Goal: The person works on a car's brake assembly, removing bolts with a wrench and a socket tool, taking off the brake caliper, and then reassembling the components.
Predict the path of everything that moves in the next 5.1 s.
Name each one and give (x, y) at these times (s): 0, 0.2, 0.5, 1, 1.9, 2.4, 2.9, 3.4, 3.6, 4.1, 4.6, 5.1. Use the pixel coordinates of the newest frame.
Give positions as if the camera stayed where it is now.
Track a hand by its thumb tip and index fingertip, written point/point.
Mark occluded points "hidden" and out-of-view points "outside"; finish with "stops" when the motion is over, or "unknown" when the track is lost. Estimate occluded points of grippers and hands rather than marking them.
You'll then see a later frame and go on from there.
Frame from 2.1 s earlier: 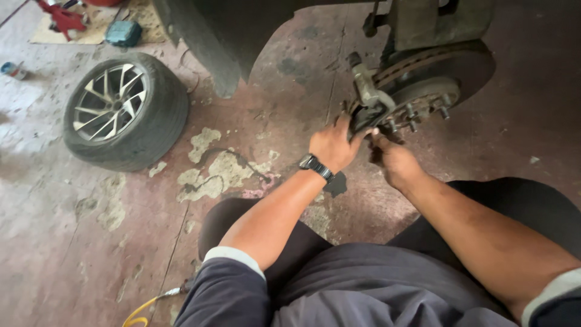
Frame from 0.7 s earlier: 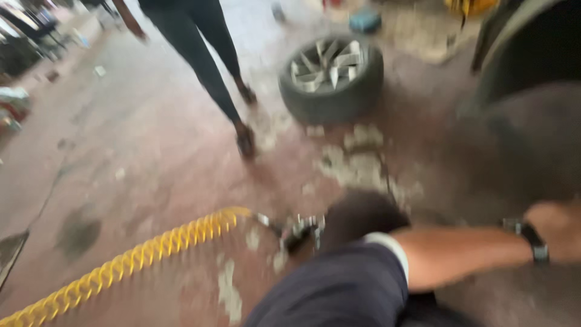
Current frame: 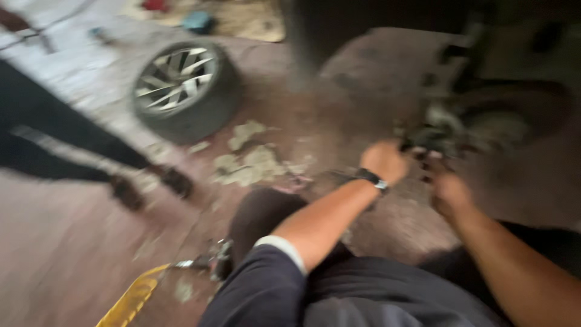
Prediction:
dark brake pad: hidden (418, 143) (419, 145) (424, 148) (424, 150) (427, 147) (427, 147) (426, 147) (429, 153) (429, 148) (427, 139) (415, 154)
left hand: (415, 150)/(403, 152) (418, 154)/(403, 151) (415, 154)/(400, 154) (413, 157)/(399, 159) (412, 160)/(399, 157) (420, 150)/(406, 148) (423, 149)/(408, 148) (426, 153)/(410, 141) (430, 158)/(414, 150) (429, 151)/(415, 146) (428, 147)/(413, 132) (398, 151)/(392, 146)
right hand: (435, 155)/(423, 156) (431, 156)/(422, 155) (434, 153)/(424, 152) (434, 157)/(424, 157) (433, 160)/(428, 160) (434, 156)/(423, 158) (441, 154)/(428, 153) (437, 160)/(426, 159) (444, 164)/(426, 162) (443, 160)/(426, 159) (413, 218)/(422, 207) (435, 193)/(425, 177)

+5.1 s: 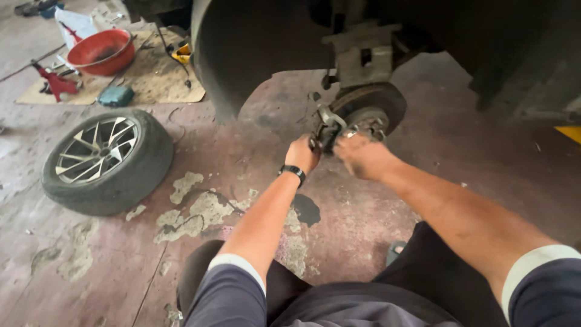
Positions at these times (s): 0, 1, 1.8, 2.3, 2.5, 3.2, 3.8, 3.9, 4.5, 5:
dark brake pad: hidden hidden hidden hidden hidden (302, 132) (308, 192) (309, 203) stops
dark brake pad: (328, 138) (332, 129) stops
left hand: (318, 143)/(313, 141) (318, 117)/(318, 116) (312, 113)/(314, 121) (306, 137)/(309, 127) (308, 125)/(308, 122) (292, 130)/(291, 136) (291, 171)/(285, 172) (298, 154)/(295, 156) (334, 142)/(320, 144) (332, 136)/(324, 142)
right hand: (348, 162)/(339, 153) (338, 181)/(336, 166) (520, 133)/(528, 144) outside (542, 162)/(525, 175) (384, 190)/(389, 191) (355, 188)/(358, 189) (355, 176)/(358, 178) (345, 142)/(340, 145) (347, 140)/(339, 145)

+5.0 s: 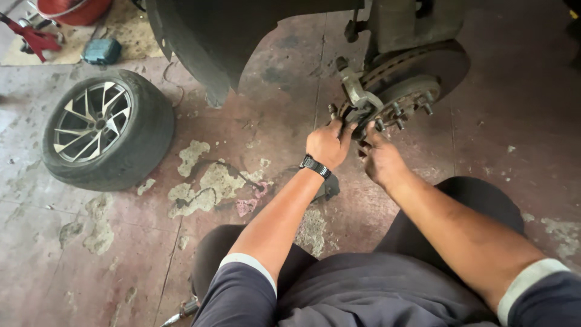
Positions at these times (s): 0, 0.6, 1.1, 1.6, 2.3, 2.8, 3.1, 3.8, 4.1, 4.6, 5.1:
dark brake pad: (359, 118) (360, 120) (357, 120) (356, 127) (295, 192) (312, 198) stops
left hand: (353, 125)/(341, 130) (355, 127)/(343, 132) (358, 128)/(343, 130) (361, 136)/(347, 131) (299, 188)/(297, 185) (302, 177)/(295, 175) (304, 167)/(305, 166) (353, 164)/(362, 145) (355, 156)/(351, 144) (337, 121)/(326, 126) (348, 117)/(349, 129)
right hand: (372, 123)/(360, 127) (371, 128)/(364, 130) (369, 125)/(360, 128) (371, 130)/(361, 132) (373, 152)/(374, 156) (360, 170)/(367, 167) (353, 199)/(355, 177) (357, 146)/(338, 156) (350, 154)/(343, 168) (345, 174)/(338, 177) (343, 137)/(344, 129)

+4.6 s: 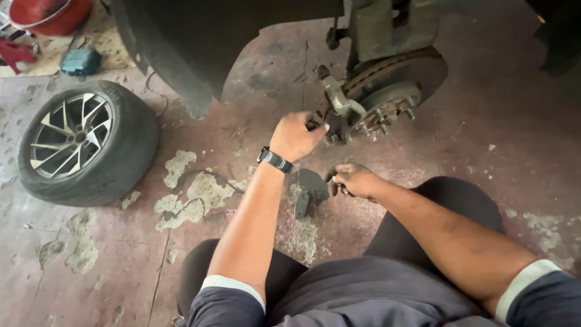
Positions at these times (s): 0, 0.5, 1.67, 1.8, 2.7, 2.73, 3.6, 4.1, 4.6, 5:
left hand: (325, 128)/(314, 133) (336, 124)/(337, 136) (313, 58)/(313, 55) (312, 59)/(313, 56) (327, 57)/(331, 54) (328, 57)/(331, 54) (322, 56)/(329, 51) (316, 67)/(327, 60) stops
right hand: (334, 180)/(328, 184) (332, 144)/(332, 137) (374, 205)/(379, 201) (374, 204)/(379, 202) (378, 207)/(385, 202) (377, 207)/(384, 201) (340, 149)/(351, 139) (322, 80)/(330, 72) (321, 78)/(331, 72) (321, 74)/(332, 73)

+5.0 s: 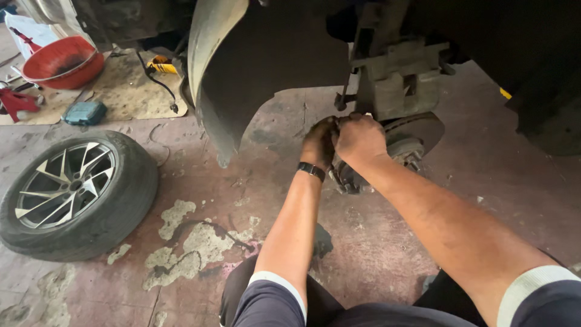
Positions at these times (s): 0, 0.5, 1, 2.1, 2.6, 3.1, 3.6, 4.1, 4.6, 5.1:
left hand: (328, 123)/(334, 118) (330, 121)/(336, 118) (331, 120)/(334, 117) (332, 118)/(334, 114) (331, 119)/(335, 114) (317, 131)/(322, 126) (344, 193)/(352, 180) (314, 141)/(317, 133) (323, 157)/(327, 152) (328, 154)/(328, 154)
right hand: (336, 131)/(344, 130) (334, 133)/(346, 133) (333, 132)/(346, 131) (333, 134)/(347, 133) (332, 134)/(346, 130) (330, 156)/(323, 130) (347, 189)/(346, 184) (379, 199)/(374, 196) (382, 255)/(379, 241) (385, 263)/(383, 251)

